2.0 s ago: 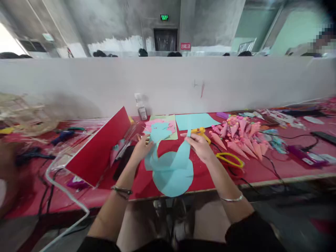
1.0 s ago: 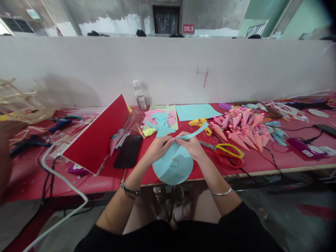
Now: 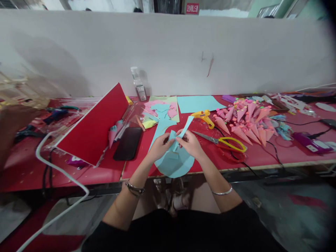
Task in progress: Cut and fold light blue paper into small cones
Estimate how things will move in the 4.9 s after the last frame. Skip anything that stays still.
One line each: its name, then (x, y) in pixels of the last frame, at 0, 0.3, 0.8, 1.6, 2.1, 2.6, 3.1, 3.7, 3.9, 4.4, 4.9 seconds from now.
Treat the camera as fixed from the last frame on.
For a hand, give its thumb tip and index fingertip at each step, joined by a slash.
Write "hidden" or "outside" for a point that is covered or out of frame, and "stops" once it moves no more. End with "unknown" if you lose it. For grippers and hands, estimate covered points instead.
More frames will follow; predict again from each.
large curved light blue paper offcut: (161, 130) (161, 130) (161, 130) (161, 130) (161, 130) (162, 135) (165, 137) (167, 141) (171, 140) (173, 146) (147, 147)
narrow light blue paper offcut: (177, 137) (174, 142) (175, 142) (164, 124) (160, 116) hidden hidden hidden hidden hidden hidden
left hand: (176, 140)/(176, 140) (175, 139)/(176, 139) (177, 142)/(178, 140) (169, 126)/(167, 131) (162, 125)/(161, 118) (163, 150)/(154, 135) (160, 142)/(159, 130) (148, 138)/(157, 136) (166, 136)/(164, 137) (171, 133)/(163, 140) (144, 124)/(144, 128)
right hand: (177, 138)/(177, 135) (181, 137)/(171, 134) (181, 136)/(174, 129) (184, 139)/(181, 140) (183, 152)/(182, 145) (174, 153)/(171, 142) (186, 141)/(182, 134) (172, 134)/(172, 135) (171, 133)/(170, 136) (173, 136)/(178, 141) (196, 126)/(195, 129)

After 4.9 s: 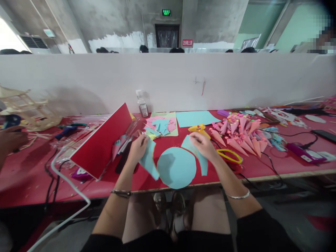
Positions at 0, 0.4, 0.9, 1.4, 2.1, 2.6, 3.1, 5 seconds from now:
large curved light blue paper offcut: (149, 158) (161, 150) (167, 151) (162, 147) (162, 152) (172, 154) (172, 159) (172, 148)
left hand: (146, 139)/(146, 142) (157, 143)/(153, 134) (166, 141)/(170, 144) (163, 146)/(162, 143) (162, 147)/(157, 133) (169, 153)/(164, 158) (166, 152)/(163, 159) (174, 151)/(172, 154)
right hand: (191, 139)/(191, 142) (175, 142)/(176, 142) (168, 141)/(167, 144) (171, 149)/(174, 133) (172, 156)/(172, 158) (175, 160)/(178, 160) (179, 151)/(182, 154) (175, 145)/(177, 146)

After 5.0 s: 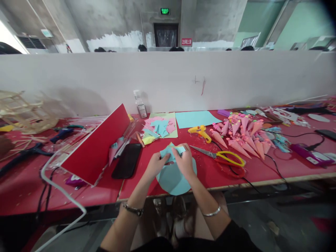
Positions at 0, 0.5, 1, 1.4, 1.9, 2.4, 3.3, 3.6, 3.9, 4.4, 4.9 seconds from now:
light blue round paper cutout: (175, 177) (175, 177) (176, 175) (173, 177) (172, 174) (173, 170) (171, 167) (170, 168) (171, 171) stops
large curved light blue paper offcut: (171, 152) (161, 122) hidden hidden hidden hidden hidden hidden hidden hidden hidden
left hand: (173, 155)/(172, 158) (158, 121)/(155, 116) (166, 191)/(172, 166) (160, 195)/(172, 182) (163, 181)/(158, 164) (160, 174)/(160, 167) (172, 179)/(178, 171) (186, 200)/(186, 177) (160, 207)/(163, 182) (152, 209)/(157, 184) (149, 208)/(156, 185)
right hand: (174, 148)/(176, 149) (191, 173)/(190, 164) (186, 196)/(183, 170) (192, 191)/(185, 182) (188, 172)/(190, 179) (186, 166)/(189, 167) (187, 165)/(189, 167) (187, 165)/(189, 166) (187, 165)/(190, 166) (161, 199)/(159, 183) (199, 188)/(193, 177)

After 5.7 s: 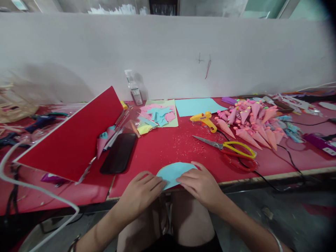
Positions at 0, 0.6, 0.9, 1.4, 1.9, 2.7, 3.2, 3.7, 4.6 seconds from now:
light blue round paper cutout: (174, 174) (172, 183) (171, 181) (180, 195) (191, 178) (180, 194) (175, 185) (171, 181) (176, 169)
left hand: (162, 188)/(167, 183) (160, 177)/(160, 178) (156, 176)/(150, 183) (175, 171)/(167, 176) (137, 161)/(138, 168) (166, 180)/(154, 191) (159, 176)/(150, 187) (168, 167)/(164, 175) (159, 156)/(158, 141)
right hand: (183, 183)/(177, 184) (195, 165)/(194, 172) (211, 144)/(205, 147) (177, 169)/(187, 174) (193, 160)/(195, 166) (188, 172)/(188, 177) (197, 158)/(195, 159) (176, 206)/(173, 178) (179, 149)/(184, 160)

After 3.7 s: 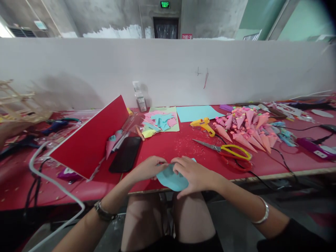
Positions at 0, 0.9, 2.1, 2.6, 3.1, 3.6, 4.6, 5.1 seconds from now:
light blue round paper cutout: (173, 178) (177, 166) (176, 171) (176, 165) (175, 165) (179, 167) (187, 163) (190, 169)
left hand: (171, 165)/(167, 173) (163, 155)/(161, 142) (164, 155)/(168, 149) (170, 164)/(170, 153) (168, 162)/(169, 151) (168, 162)/(169, 151) (168, 161)/(168, 151) (181, 190)/(186, 163)
right hand: (178, 200)/(175, 175) (180, 149)/(185, 159) (190, 160)/(192, 164) (188, 160)/(191, 148) (190, 164)/(184, 163) (193, 168)/(187, 171) (198, 172)/(192, 170) (206, 177)/(195, 171)

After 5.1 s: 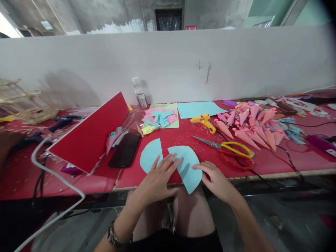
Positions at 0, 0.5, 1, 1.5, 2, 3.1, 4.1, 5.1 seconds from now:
light blue round paper cutout: (187, 166) (184, 159) (183, 161) (182, 161) (183, 161) (181, 161) (185, 161) (180, 157)
left hand: (176, 187)/(182, 160) (184, 177)/(181, 168) (176, 165)/(174, 168) (175, 162)/(172, 168) (173, 162)/(171, 165) (168, 182)/(176, 173) (170, 182)/(176, 173) (167, 159)/(161, 143)
right hand: (203, 174)/(191, 169) (197, 165)/(196, 169) (192, 163)/(197, 171) (193, 162)/(196, 169) (193, 162)/(195, 168) (192, 163)/(188, 158) (204, 179)/(200, 171) (180, 171)/(181, 159)

